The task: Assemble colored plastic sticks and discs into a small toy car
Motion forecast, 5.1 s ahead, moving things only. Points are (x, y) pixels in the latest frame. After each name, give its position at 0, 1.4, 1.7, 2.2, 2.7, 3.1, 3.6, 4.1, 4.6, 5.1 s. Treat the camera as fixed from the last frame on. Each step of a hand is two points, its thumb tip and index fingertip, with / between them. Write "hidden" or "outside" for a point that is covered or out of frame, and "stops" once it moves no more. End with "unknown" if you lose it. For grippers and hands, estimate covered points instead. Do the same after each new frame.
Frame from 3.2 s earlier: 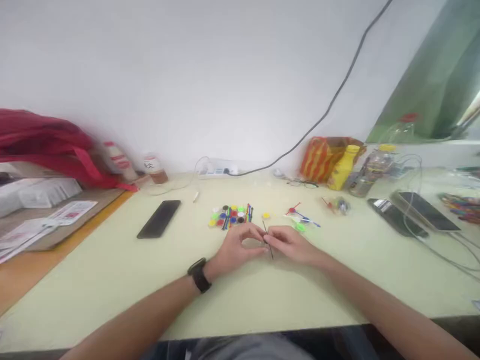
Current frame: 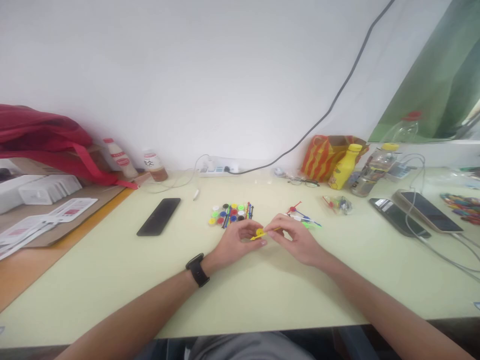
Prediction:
yellow disc with sticks: (259, 233) (265, 240) (268, 238) (264, 230) stops
left hand: (269, 244)/(266, 233) (265, 246)/(266, 242) (268, 242)/(268, 236) (263, 233)/(261, 227) (264, 233)/(261, 227) (265, 237)/(262, 230) (263, 231)/(262, 225) stops
right hand: (270, 233)/(265, 235) (271, 227)/(271, 228) (277, 219)/(276, 220) (276, 225)/(288, 250) (280, 218)/(289, 244) (268, 234)/(270, 227) (274, 228)/(274, 203) (271, 229)/(281, 237) (271, 230)/(269, 219) (276, 221)/(286, 239)

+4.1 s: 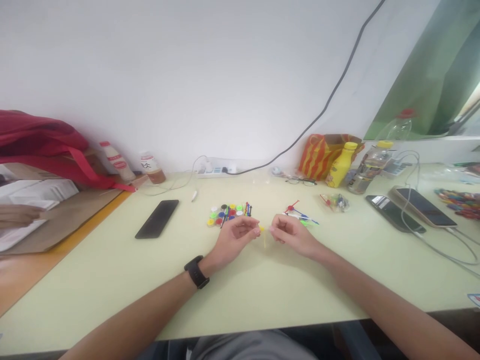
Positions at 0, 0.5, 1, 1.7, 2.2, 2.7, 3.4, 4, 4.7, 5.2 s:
black disc with sticks: hidden hidden hidden (292, 227) (295, 221) (285, 231) (269, 266) (269, 266) (267, 260) (262, 256)
yellow disc with sticks: (262, 230) (263, 230) (260, 229) (256, 224) (253, 219) (244, 212) (254, 220) (272, 230) (268, 250) (268, 250)
red disc with sticks: (290, 208) (290, 208) (290, 208) (290, 208) (293, 209) (274, 226) (252, 255) (252, 255) (250, 251) (248, 250)
white disc with sticks: hidden hidden hidden hidden (290, 215) (276, 225) (261, 259) (261, 259) (259, 254) (256, 252)
blue disc with sticks: (305, 217) (305, 217) (305, 217) (305, 217) (305, 217) (305, 217) (305, 217) (305, 217) (276, 260) (271, 255)
green disc with sticks: (305, 223) hidden hidden hidden (303, 222) (298, 235) (288, 261) (288, 261) (283, 259) (275, 256)
left hand: (262, 232)/(260, 226) (262, 234)/(260, 228) (261, 231)/(258, 226) (254, 223)/(254, 220) (249, 219)/(251, 216) (242, 213)/(243, 211) (252, 222)/(252, 218) (254, 224)/(260, 222) (266, 262)/(278, 247) (266, 265)/(270, 251)
right hand: (269, 228)/(279, 237) (269, 229)/(267, 219) (273, 220)/(284, 238) (293, 203)/(290, 196) (289, 223)/(290, 211) (274, 232)/(270, 230) (269, 232)/(269, 225) (280, 232)/(279, 235) (282, 275)/(280, 256) (281, 266)/(274, 247)

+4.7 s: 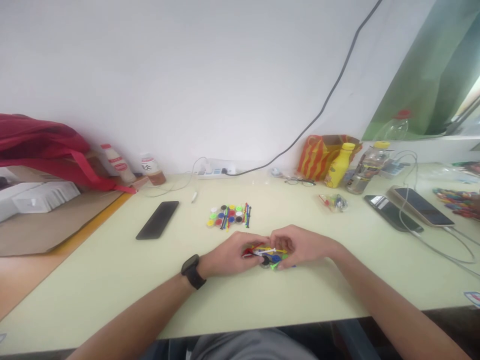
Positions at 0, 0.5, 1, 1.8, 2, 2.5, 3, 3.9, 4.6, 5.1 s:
clear plastic bag: (259, 182) (259, 182) (259, 182) (259, 182) (271, 177) (262, 177) (264, 177) (255, 199) (257, 195) (246, 169)
left hand: (264, 261)/(276, 247) (265, 264)/(269, 250) (259, 240)/(262, 237) (235, 179)/(240, 179) (240, 176)/(243, 175) (274, 192)/(273, 189) (258, 180)/(259, 187) (260, 190)/(257, 193) (250, 174)/(245, 181) (231, 149)/(231, 160)
right hand: (280, 274)/(278, 255) (280, 265)/(273, 247) (284, 210)/(283, 206) (280, 188)/(279, 180) (294, 173)/(291, 171) (273, 180)/(270, 176) (275, 166)/(274, 164) (263, 184)/(268, 188) (262, 195)/(260, 190) (268, 174)/(269, 162)

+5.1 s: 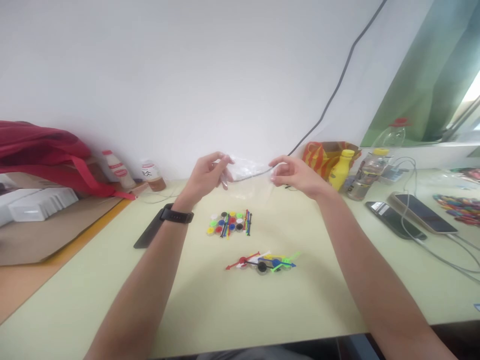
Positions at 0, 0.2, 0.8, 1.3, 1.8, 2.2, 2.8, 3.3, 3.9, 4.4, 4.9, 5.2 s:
clear plastic bag: (250, 177) (250, 177) (249, 179) (264, 197) (264, 197) (265, 202) (270, 222) (257, 224) (235, 210) (232, 215) (244, 212) (243, 208)
left hand: (233, 156)/(233, 167) (229, 154)/(230, 164) (226, 155)/(226, 166) (266, 197)/(278, 190) (257, 175)/(255, 179) (260, 180)/(259, 180) (261, 199)/(257, 204) (255, 194)/(248, 198) (254, 182)/(252, 199) (260, 173)/(276, 201) (260, 238)/(263, 221) (252, 225)/(258, 208)
right hand: (270, 180)/(271, 169) (271, 172)/(275, 172) (269, 177)/(266, 163) (269, 173)/(267, 162) (283, 185)/(245, 179) (280, 190)/(250, 183) (277, 195)/(257, 179) (277, 182)/(275, 183) (278, 213)/(257, 205) (310, 261)/(235, 218) (286, 262)/(242, 219) (284, 212)/(267, 200)

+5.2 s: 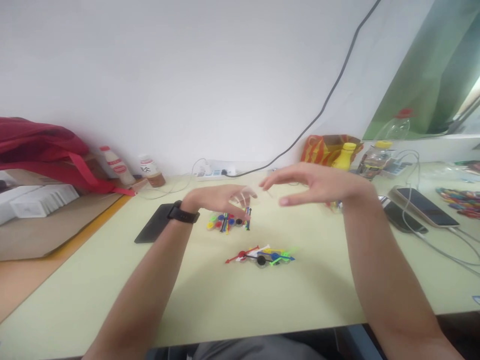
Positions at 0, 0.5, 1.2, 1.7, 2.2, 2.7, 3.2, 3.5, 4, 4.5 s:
red disc with sticks: (241, 254) (243, 254) (237, 239) (272, 164) (242, 202) hidden hidden hidden hidden hidden
white disc with sticks: (253, 253) (253, 253) (253, 253) (253, 253) (253, 253) (253, 254) (246, 241) (258, 191) (257, 181) (247, 193)
clear plastic bag: (240, 203) (230, 194) (228, 194) (235, 200) (236, 202) (230, 201) (227, 201) (229, 201) (236, 198) (238, 198)
left hand: (250, 220)/(256, 203) (238, 199)/(241, 189) (235, 200)/(239, 190) (240, 199)/(250, 197) (244, 203)/(253, 203) (238, 204)/(242, 203) (236, 203)/(240, 204) (233, 205)/(241, 202) (247, 199)/(254, 197) (249, 200)/(255, 199)
right hand: (282, 207)/(265, 195) (262, 253)/(264, 246) (246, 231)/(243, 233) (288, 159)/(291, 157) (271, 182)/(270, 182) (271, 261)/(266, 249) (258, 236)/(253, 237) (275, 182)/(268, 182) (266, 176)/(262, 176) (266, 182)/(265, 184)

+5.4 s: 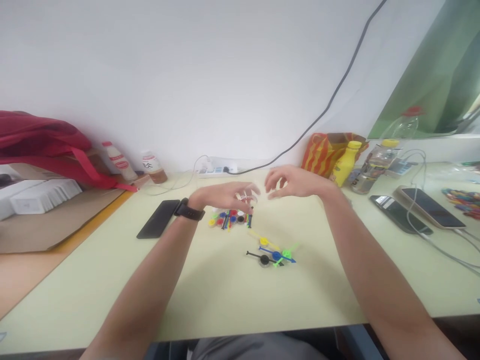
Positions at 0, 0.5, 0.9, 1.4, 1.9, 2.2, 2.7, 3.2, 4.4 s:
yellow disc with sticks: (264, 241) (264, 241) (264, 241) (264, 241) (264, 241) (264, 240) (280, 211) (248, 180) (247, 209)
white disc with sticks: (248, 195) (248, 192) (249, 193) (246, 197) (251, 191) (231, 192) (225, 199) (242, 214) (240, 216)
clear plastic bag: (244, 198) (247, 195) (244, 197) (244, 197) (246, 188) (236, 192) (228, 202) (240, 215) (239, 217)
left hand: (254, 213)/(261, 198) (253, 211)/(257, 199) (254, 208)/(261, 198) (252, 182)/(264, 189) (255, 186)/(261, 195) (233, 192)/(236, 196) (239, 205)/(236, 199) (253, 222)/(249, 213) (251, 222)/(248, 215)
right hand: (270, 200)/(269, 195) (271, 183)/(276, 185) (264, 186)/(265, 187) (272, 184)/(271, 182) (281, 162)/(278, 159) (259, 231)/(259, 231) (279, 204)/(272, 201) (253, 170)/(250, 173) (260, 204)/(248, 196)

